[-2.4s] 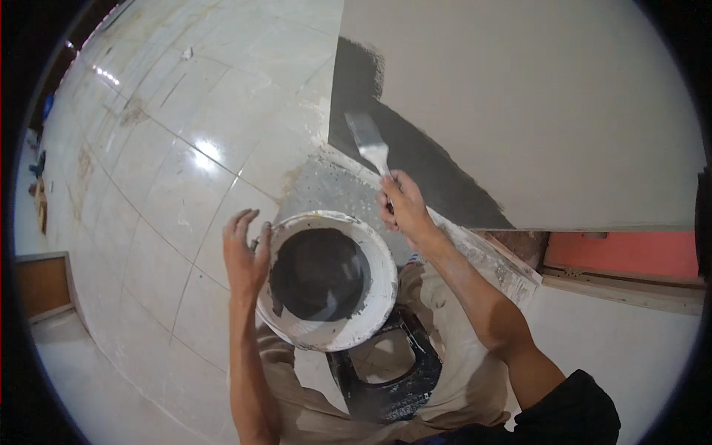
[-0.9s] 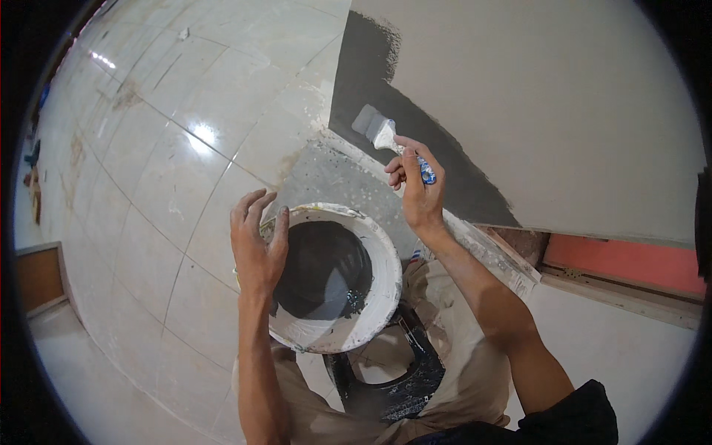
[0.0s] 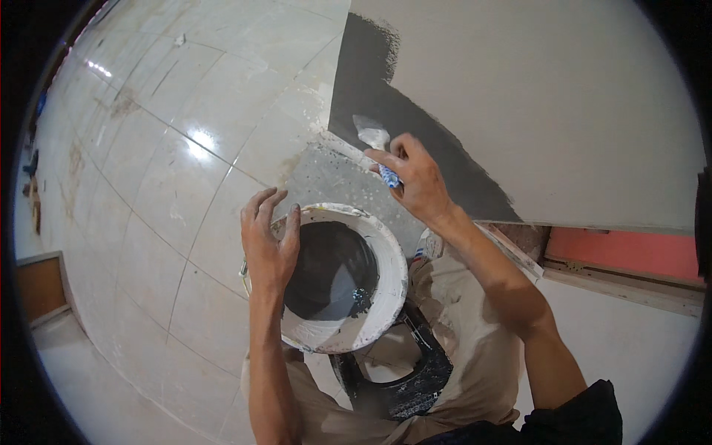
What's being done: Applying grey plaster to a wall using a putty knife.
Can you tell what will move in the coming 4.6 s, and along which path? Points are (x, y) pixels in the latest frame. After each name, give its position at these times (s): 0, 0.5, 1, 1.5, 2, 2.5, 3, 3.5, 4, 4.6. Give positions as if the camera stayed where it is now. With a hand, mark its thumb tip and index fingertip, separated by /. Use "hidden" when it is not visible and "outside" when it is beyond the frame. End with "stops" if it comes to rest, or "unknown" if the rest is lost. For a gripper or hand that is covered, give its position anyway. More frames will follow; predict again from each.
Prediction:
paint brush with blue and white handle: (377, 142) (378, 108) (382, 100) (374, 101) (388, 67) (386, 40) (368, 42) (345, 70) (343, 46) (384, 25)
left hand: (296, 206)/(284, 192) (296, 205)/(285, 191) (299, 205)/(287, 191) (296, 205)/(285, 190) (301, 204)/(289, 188) (305, 202)/(293, 186) (311, 201)/(299, 183) stops
right hand: (385, 168)/(378, 150) (394, 145)/(375, 119) (398, 134)/(379, 111) (399, 126)/(376, 108) (413, 105)/(389, 81) (405, 70)/(384, 54) (372, 44)/(372, 41) (342, 72)/(345, 68) (346, 47)/(349, 40) (382, 28)/(383, 24)

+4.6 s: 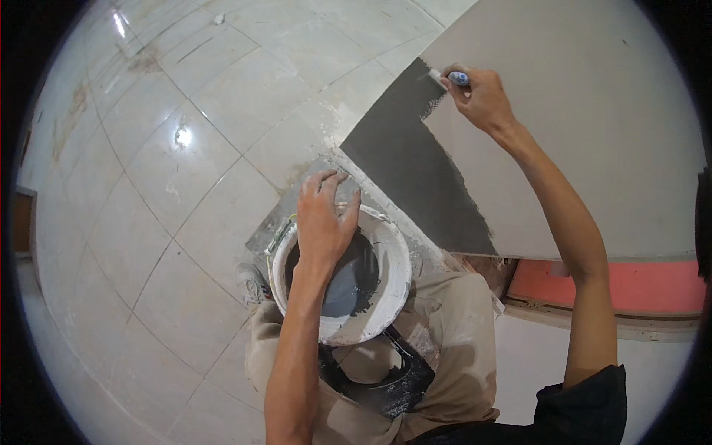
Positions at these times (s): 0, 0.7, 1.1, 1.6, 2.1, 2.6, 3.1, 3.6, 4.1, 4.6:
paint brush with blue and white handle: (444, 78) (445, 91) (410, 116) (410, 104) (432, 83) (422, 62) (416, 93) (399, 95) (416, 91) (429, 90)
right hand: (443, 80)/(442, 77) (444, 95)/(445, 90) (411, 116)/(412, 112) (419, 104)/(419, 100) (430, 83)/(430, 82) (421, 63)/(424, 62) (421, 88)/(423, 86) (400, 92)/(402, 91) (421, 87)/(424, 85) (436, 92)/(437, 90)

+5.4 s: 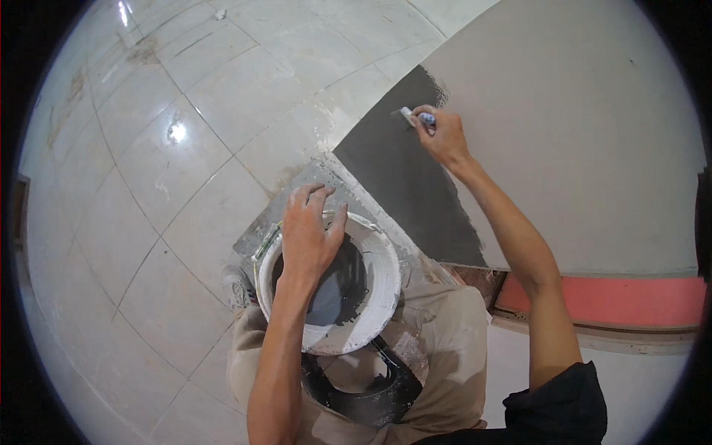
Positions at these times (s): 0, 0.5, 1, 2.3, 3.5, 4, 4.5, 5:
paint brush with blue and white handle: (412, 117) (395, 100) (442, 65) (344, 266) (359, 288) (373, 283) (389, 295) (426, 186)
left hand: (340, 208)/(329, 190) (326, 209)/(315, 191) (314, 214)/(302, 193) (287, 232)/(272, 226) (293, 233)/(282, 209) (314, 220)/(302, 200) (316, 225)/(305, 206) (319, 223)/(308, 204)
right hand: (414, 116)/(415, 112) (401, 101)/(404, 97) (449, 67)/(451, 68) (349, 273)/(349, 267) (373, 295)/(372, 291) (387, 286)/(383, 284) (412, 294)/(405, 292) (433, 205)/(436, 191)

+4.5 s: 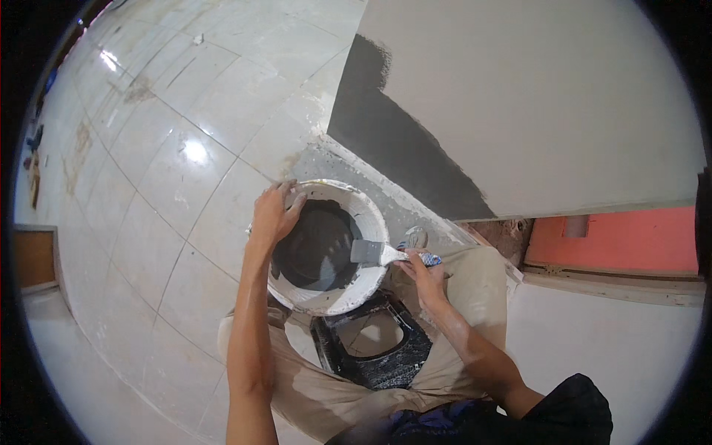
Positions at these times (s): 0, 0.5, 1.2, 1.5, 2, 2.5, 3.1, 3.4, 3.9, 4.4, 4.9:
paint brush with blue and white handle: (389, 255) (389, 139) (377, 99) (376, 97) (385, 77) (387, 66) (376, 53) (347, 82) (361, 62) (381, 69) (390, 69)
right hand: (411, 251)/(406, 250) (400, 155)/(399, 141) (382, 115)/(376, 106) (387, 119)/(376, 102) (391, 98)/(386, 88) (391, 88)/(387, 78) (379, 64)/(379, 57) (350, 87)/(351, 81) (366, 66)/(367, 60) (386, 87)/(384, 79) (394, 91)/(390, 81)

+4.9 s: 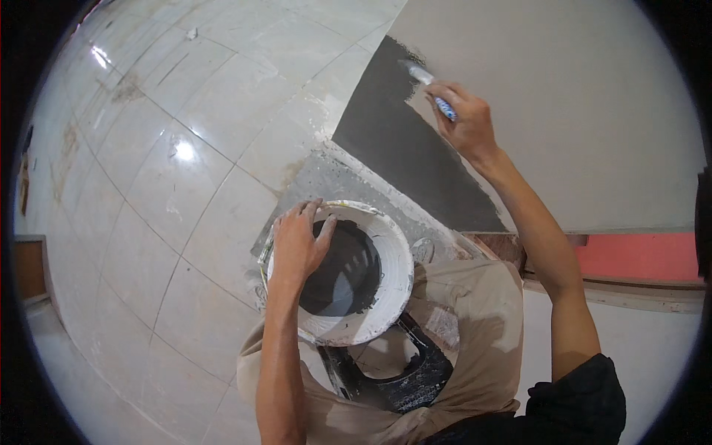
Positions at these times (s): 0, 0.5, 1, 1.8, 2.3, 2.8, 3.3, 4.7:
paint brush with blue and white handle: (426, 80) (417, 99) (400, 98) (413, 59) (387, 64) (378, 75) (372, 91) (383, 111)
right hand: (429, 105)/(425, 94) (420, 117)/(416, 107) (405, 102)/(404, 97) (412, 63)/(414, 60) (387, 64)/(389, 60) (380, 75)/(382, 71) (378, 92)/(379, 86) (381, 117)/(381, 112)

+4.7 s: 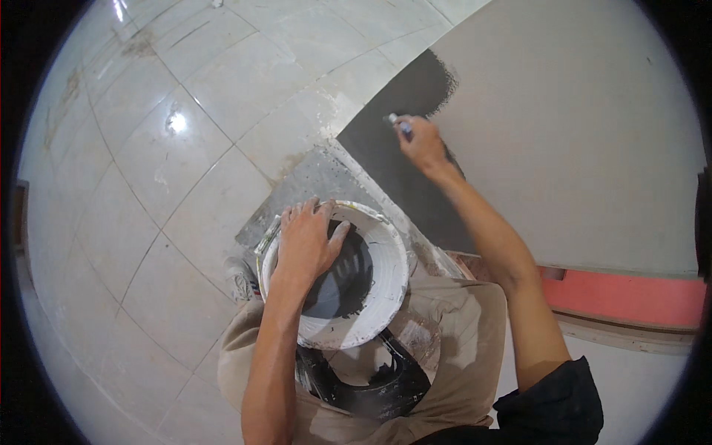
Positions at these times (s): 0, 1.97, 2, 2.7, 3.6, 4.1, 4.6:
paint brush with blue and white handle: (397, 121) (459, 98) (462, 99) (465, 82) (395, 133) (394, 116) (412, 94)
right hand: (394, 127)/(396, 122) (462, 107)/(463, 101) (462, 111)/(463, 105) (463, 94)/(465, 88) (400, 139)/(402, 133) (403, 120)/(406, 114) (415, 95)/(417, 92)

